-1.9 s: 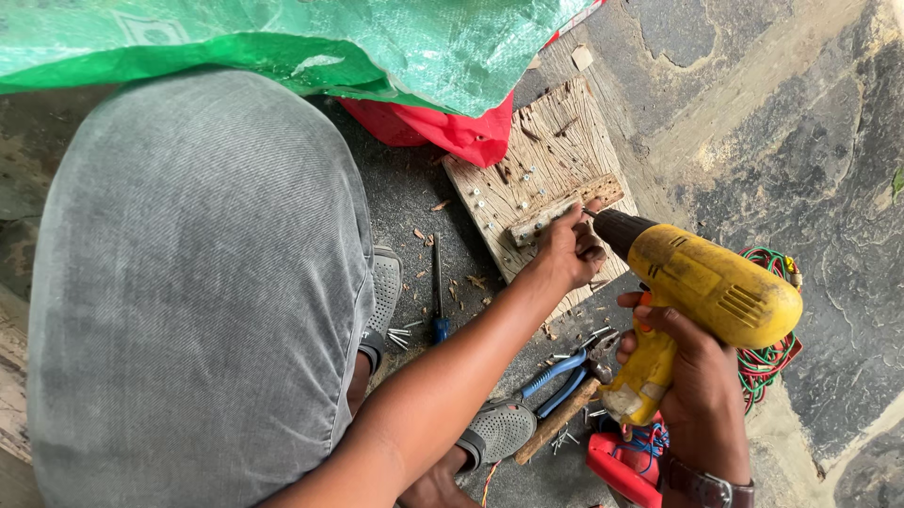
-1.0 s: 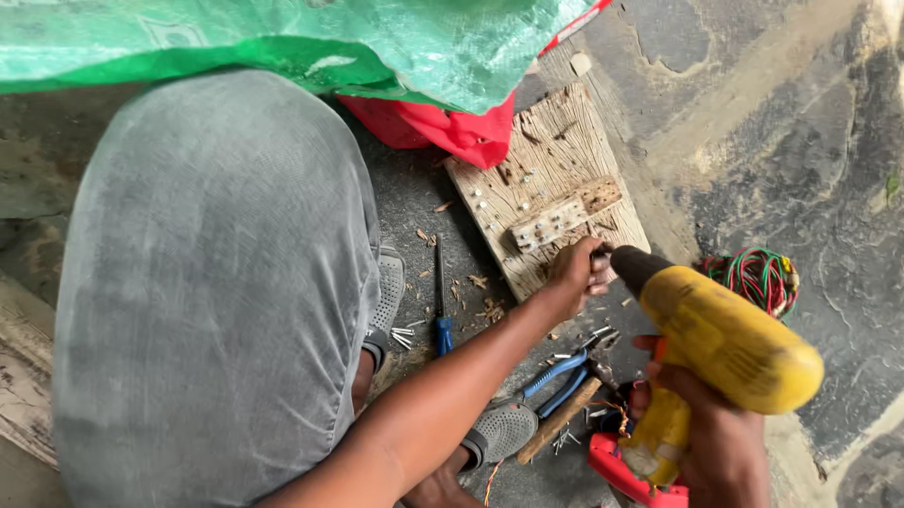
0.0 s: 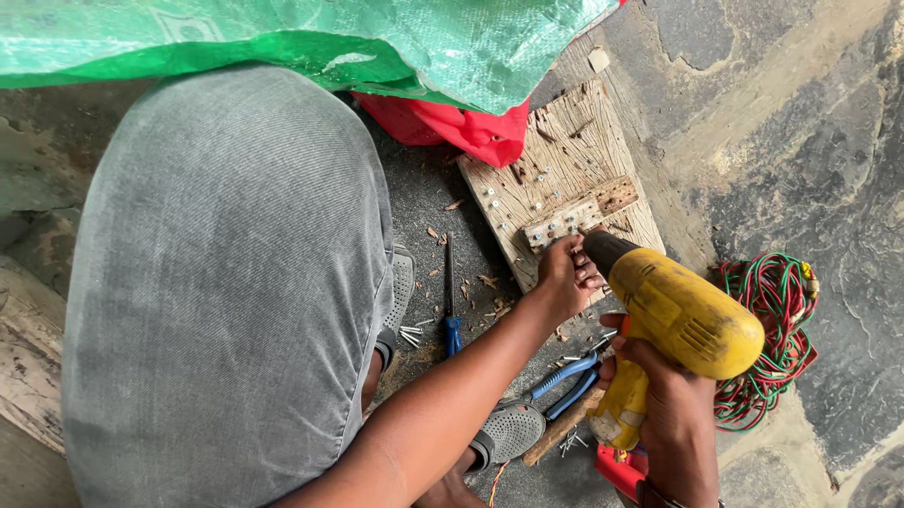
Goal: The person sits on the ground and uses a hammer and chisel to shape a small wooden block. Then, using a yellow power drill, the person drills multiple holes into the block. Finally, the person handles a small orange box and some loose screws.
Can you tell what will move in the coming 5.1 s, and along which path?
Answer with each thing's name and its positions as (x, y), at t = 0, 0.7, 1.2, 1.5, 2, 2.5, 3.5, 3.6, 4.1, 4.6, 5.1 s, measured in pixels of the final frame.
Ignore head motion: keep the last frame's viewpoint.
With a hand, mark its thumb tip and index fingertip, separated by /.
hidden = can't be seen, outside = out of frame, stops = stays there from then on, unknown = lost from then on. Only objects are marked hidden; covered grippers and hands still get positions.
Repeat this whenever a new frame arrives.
yellow power drill: (670, 317) (692, 287) (687, 294) (690, 323) (657, 298) (662, 318) (672, 364) (679, 382) (656, 382) (660, 360) (655, 339)
left hand: (579, 238)/(597, 233) (579, 243)/(580, 253) (570, 233)/(585, 237) (573, 226)/(581, 230) (578, 246)/(574, 257) (586, 262)/(591, 280) (579, 243)/(579, 235) (580, 238)/(575, 232) (608, 170)/(591, 181) (557, 200)/(560, 214) (562, 267)/(573, 251)
right hand: (621, 344)/(626, 305) (656, 309)/(653, 283) (649, 318)/(645, 290) (636, 346)/(641, 301) (613, 324)/(613, 294) (608, 338)/(617, 315) (620, 379)/(632, 341) (625, 398)/(635, 354) (615, 397)/(622, 364) (610, 375)/(619, 353) (612, 357)/(621, 327)

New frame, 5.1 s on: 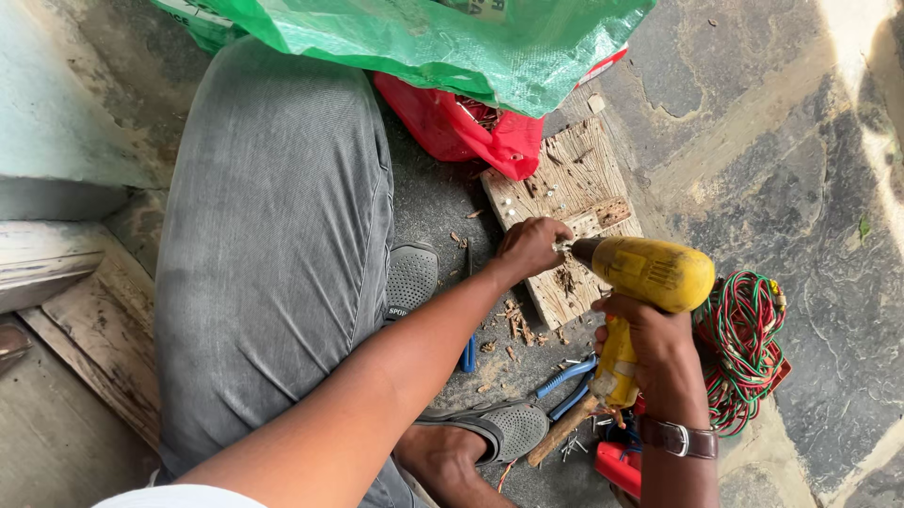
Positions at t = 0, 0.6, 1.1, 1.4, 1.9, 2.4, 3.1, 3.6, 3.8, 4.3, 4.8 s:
yellow power drill: (641, 286) (657, 295) (643, 282) (639, 275) (655, 260) (663, 273) (647, 307) (649, 282) (660, 279) (666, 292) (634, 313)
left hand: (559, 253)/(568, 239) (555, 181)/(556, 193) (569, 209)/(561, 229) (570, 213)/(567, 228) (569, 224)/(570, 221) (564, 240)/(568, 231) (550, 184)/(557, 199) (539, 229)/(545, 260) (546, 252)/(557, 270) (560, 242)/(558, 253) (557, 283)/(560, 303)
right hand: (607, 303)/(613, 282) (618, 309)/(623, 281) (606, 299)/(608, 279) (601, 295)/(607, 274) (620, 280)/(620, 273) (634, 287)/(624, 279) (609, 325)/(608, 310) (623, 308)/(621, 298) (633, 301)/(627, 295) (639, 315)/(626, 298) (598, 340)/(600, 320)

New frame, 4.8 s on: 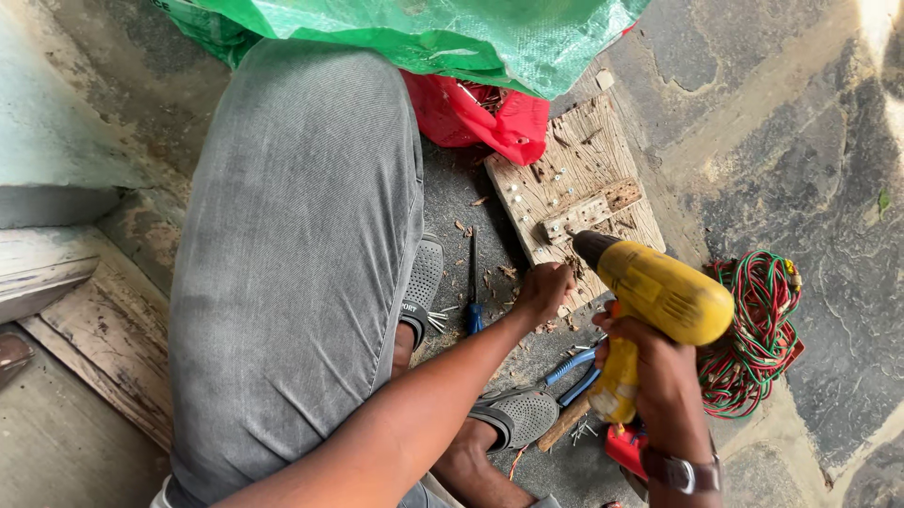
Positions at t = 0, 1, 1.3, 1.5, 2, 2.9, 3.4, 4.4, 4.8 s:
yellow power drill: (651, 301) (656, 287) (656, 286) (656, 274) (669, 261) (633, 364) (601, 343) (614, 298) (604, 313)
left hand: (567, 271)/(569, 290) (556, 241)/(570, 261) (557, 227)/(565, 251) (556, 225)/(561, 248) (559, 230)/(560, 237) (553, 284)/(559, 307) (537, 250)/(544, 263) (545, 243)/(532, 254) (547, 250)/(537, 258)
right hand: (614, 328)/(615, 308) (619, 313)/(621, 292) (620, 311)/(621, 289) (621, 307)/(617, 286) (643, 287)/(637, 284) (595, 374)/(596, 355) (564, 357)/(568, 341) (586, 326)/(586, 309) (577, 342)/(583, 324)

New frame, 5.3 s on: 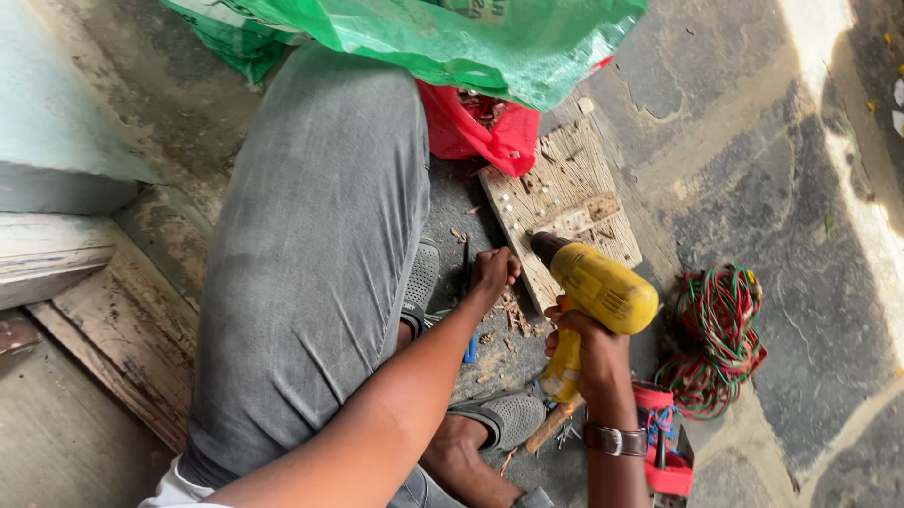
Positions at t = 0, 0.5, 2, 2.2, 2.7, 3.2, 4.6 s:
yellow power drill: (593, 295) (584, 278) (615, 303) (602, 283) (581, 265) (583, 190) (580, 228)
left hand: (511, 252)/(516, 268) (513, 226)/(519, 238) (519, 225)/(530, 236) (508, 227)/(520, 247) (511, 222)/(515, 242) (509, 220)/(517, 219) (518, 218)/(530, 235)
right hand: (564, 319)/(564, 303) (553, 296)/(557, 276) (580, 321)/(576, 303) (568, 305)/(566, 289) (549, 285)/(550, 270) (567, 220)/(560, 221) (555, 254)/(555, 239)

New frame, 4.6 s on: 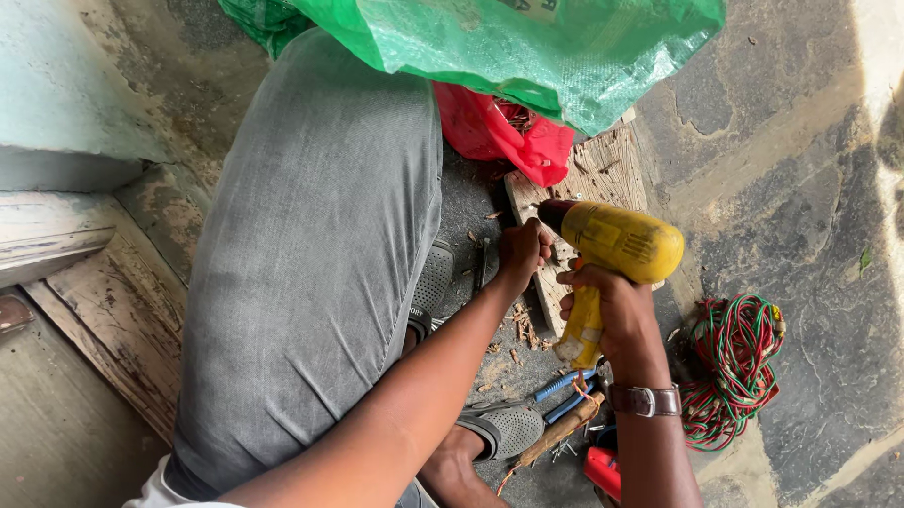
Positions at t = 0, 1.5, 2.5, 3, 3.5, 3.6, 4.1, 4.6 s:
yellow power drill: (610, 254) (613, 257) (660, 274) (659, 277) (664, 244) (669, 232) (669, 234) (673, 247)
left hand: (538, 224)/(548, 244) (527, 213)/(535, 214) (545, 215)/(558, 229) (563, 220)/(554, 243) (568, 221)/(554, 249) (566, 220)/(555, 248) (563, 235)/(571, 226) (568, 212)/(558, 227)
right hand: (580, 279)/(580, 261) (580, 282)/(581, 265) (622, 298)/(621, 278) (623, 296)/(623, 281) (642, 270)/(631, 263) (643, 255)/(634, 256) (641, 258)/(631, 257) (638, 263)/(634, 250)

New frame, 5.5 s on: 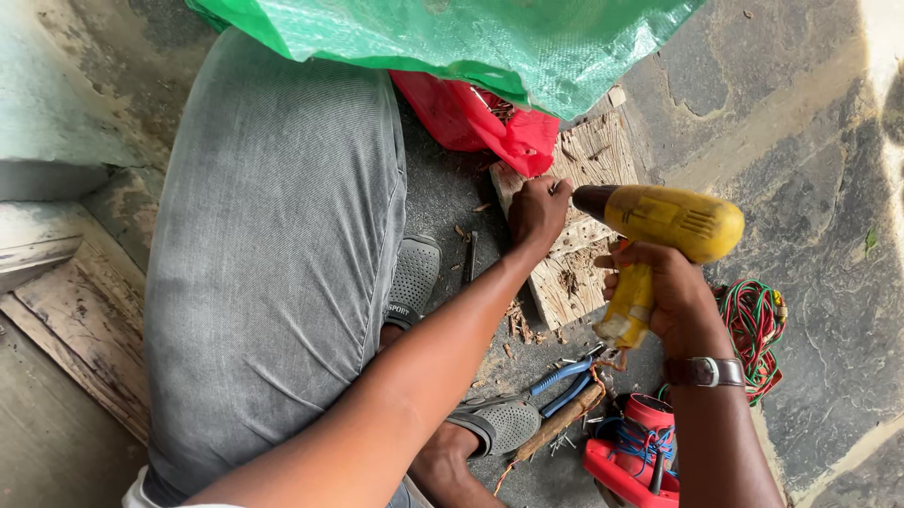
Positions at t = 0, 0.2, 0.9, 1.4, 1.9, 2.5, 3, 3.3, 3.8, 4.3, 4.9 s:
yellow power drill: (657, 237) (645, 229) (673, 238) (652, 220) (647, 162) (677, 243) (658, 251) (650, 243) (654, 212) (725, 420) outside
left hand: (566, 181)/(557, 207) (554, 165)/(548, 185) (553, 184)/(551, 184) (547, 163)/(544, 177) (561, 188)/(560, 177) (557, 146)/(549, 165) (563, 193)/(574, 188) (553, 198)/(567, 198) (560, 199)/(562, 203) (601, 186)/(595, 188) (602, 282)/(603, 288)
right hand: (627, 253)/(619, 245) (617, 245)/(609, 237) (629, 256)/(624, 238) (618, 238)/(614, 227) (618, 194)/(613, 192) (632, 266)/(634, 241) (622, 274)/(622, 254) (613, 262)/(617, 244) (618, 236)/(614, 223) (659, 428)/(663, 388) outside

